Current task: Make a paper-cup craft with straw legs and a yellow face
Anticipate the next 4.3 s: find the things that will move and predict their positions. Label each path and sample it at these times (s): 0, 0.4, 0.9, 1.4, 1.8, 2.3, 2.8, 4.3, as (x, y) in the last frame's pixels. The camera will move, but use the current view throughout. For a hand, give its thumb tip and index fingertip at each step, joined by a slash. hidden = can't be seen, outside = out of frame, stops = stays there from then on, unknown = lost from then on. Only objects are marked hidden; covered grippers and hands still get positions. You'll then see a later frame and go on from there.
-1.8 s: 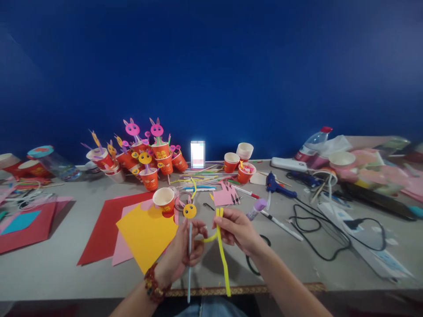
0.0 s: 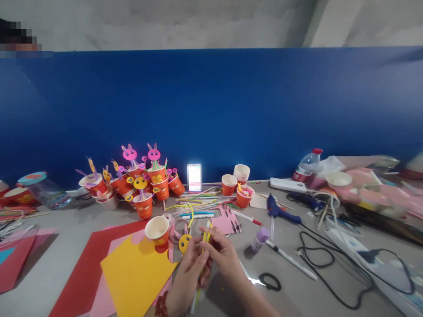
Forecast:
bundle of yellow and white straws: (202, 262) (203, 270) (206, 272) (203, 272) (204, 274) (203, 274) (205, 276) (204, 270)
left hand: (210, 249)/(207, 240) (210, 249)/(212, 248) (210, 251)/(213, 261) (211, 249)/(213, 260) (210, 250)/(214, 260) (210, 250)/(212, 260) (212, 250)/(215, 261) (210, 248)/(213, 263)
right hand: (201, 242)/(200, 234) (203, 239)/(205, 248) (203, 238)/(202, 247) (208, 230)/(203, 232) (207, 233)/(204, 232) (202, 242)/(203, 251) (202, 241)/(204, 253) (204, 239)/(205, 253)

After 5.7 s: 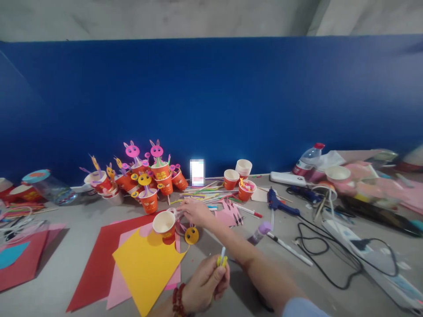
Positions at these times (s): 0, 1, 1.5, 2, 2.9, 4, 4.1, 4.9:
bundle of yellow and white straws: (221, 263) (200, 247) (193, 246) (199, 247) (198, 249) (194, 258) (197, 261) (207, 268)
roll of clear tape: (187, 219) (196, 206) (216, 236) (220, 245) (218, 242) (244, 251) (250, 254) hidden
left hand: (223, 264)/(225, 277) (204, 241)/(207, 253) (197, 242)/(204, 242) (200, 255)/(203, 241) (205, 253)/(206, 249) (203, 241)/(207, 245) (203, 239)/(210, 246) (216, 253)/(213, 263)
right hand: (185, 212)/(177, 212) (199, 207)/(198, 207) (220, 240)/(223, 244) (220, 248)/(222, 252) (216, 249)/(218, 243) (224, 246)/(228, 256) (229, 247)/(232, 257) (216, 250)/(218, 254)

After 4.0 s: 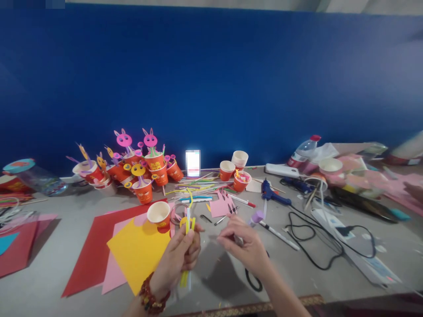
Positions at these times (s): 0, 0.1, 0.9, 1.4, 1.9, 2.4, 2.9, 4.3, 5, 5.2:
bundle of yellow and white straws: (188, 247) (190, 249) (200, 256) (199, 257) (199, 257) (198, 258) (198, 258) (202, 245) (210, 259) (213, 261)
left hand: (197, 231)/(201, 234) (196, 229)/(204, 235) (210, 242)/(207, 251) (210, 239)/(210, 249) (209, 238)/(210, 250) (208, 242)/(210, 254) (211, 246)/(212, 263) (209, 245)/(209, 260) (216, 261)/(215, 283) (218, 263)/(218, 283)
right hand: (217, 235)/(221, 244) (222, 236)/(225, 245) (209, 239)/(211, 243) (206, 232)/(209, 236) (204, 230)/(210, 234) (201, 231)/(211, 231) (201, 239)/(200, 225) (210, 238)/(205, 223) (205, 240)/(216, 240) (207, 249)/(224, 247)

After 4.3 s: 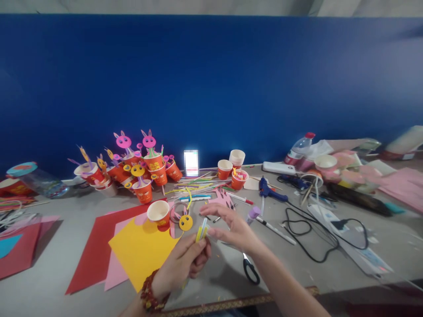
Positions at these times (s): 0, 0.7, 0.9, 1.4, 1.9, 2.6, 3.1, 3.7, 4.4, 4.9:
bundle of yellow and white straws: (200, 240) (208, 252) (211, 254) (217, 260) (222, 268) (208, 254) (202, 258) (205, 254) (196, 264) (190, 255)
roll of clear tape: hidden hidden hidden hidden hidden (199, 218) (199, 219) (190, 225) (187, 228) (205, 242)
left hand: (206, 239)/(207, 254) (213, 254)/(213, 275) (215, 256)/(216, 275) (210, 263)/(214, 261) (213, 273)/(218, 273) (215, 253)/(219, 270) (209, 254)/(213, 277) (213, 251)/(216, 275) (209, 241)/(211, 261) (198, 235)/(197, 255)
right hand: (207, 232)/(203, 219) (203, 235)/(214, 235) (205, 243)/(221, 242) (197, 229)/(215, 231) (196, 222)/(214, 229) (189, 218)/(205, 225) (188, 214)/(204, 223) (176, 224)/(196, 227) (177, 231)/(197, 228) (211, 260)/(211, 247)

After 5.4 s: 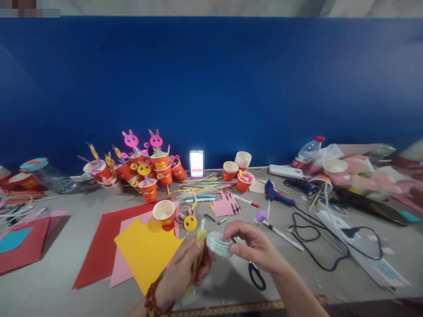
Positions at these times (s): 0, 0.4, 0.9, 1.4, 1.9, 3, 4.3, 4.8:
bundle of yellow and white straws: (197, 253) (198, 252) (199, 238) (198, 251) (195, 255) (196, 255) (199, 260) (204, 265)
roll of clear tape: (219, 245) (219, 243) (216, 239) (217, 237) (217, 237) (210, 223) (211, 223) (218, 228)
black-handled scissors: (252, 268) (252, 268) (252, 268) (252, 268) (252, 268) (240, 284) (214, 276) (216, 265)
left hand: (205, 239)/(209, 260) (204, 241)/(208, 260) (203, 235)/(205, 239) (202, 228)/(202, 232) (204, 231)/(207, 229) (196, 228)/(198, 220) (193, 229)/(196, 220) (203, 236)/(204, 226)
right hand: (231, 247)/(225, 245) (230, 243)/(223, 242) (217, 249)/(218, 244) (217, 244)/(221, 243) (219, 245)/(217, 233) (250, 305)/(246, 301) (222, 298)/(215, 288) (219, 281)/(215, 276)

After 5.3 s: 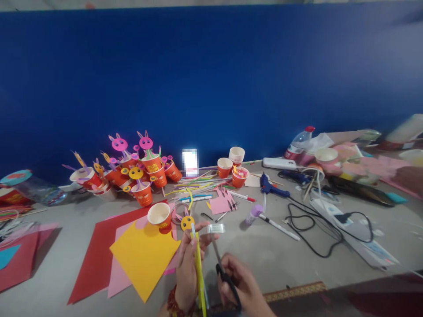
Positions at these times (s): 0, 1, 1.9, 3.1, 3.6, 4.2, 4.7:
bundle of yellow and white straws: (199, 266) (205, 270) (205, 271) (205, 269) (209, 271) (207, 283) (209, 282)
roll of clear tape: (215, 229) (218, 245) (216, 243) (214, 238) (214, 240) (214, 245) (213, 245)
black-handled scissors: (221, 269) (261, 252) stops
left hand: (196, 234)/(200, 226) (207, 253)/(209, 261) (204, 254)/(210, 261) (208, 269)/(213, 264) (208, 271)/(214, 264) (206, 285)/(211, 274) (208, 285)/(212, 272)
right hand: (222, 281)/(224, 276) (221, 245)/(221, 240) (220, 241)/(222, 235) (222, 243)/(223, 237) (223, 243)/(222, 240) (222, 246)/(221, 244) (222, 243)/(218, 245)

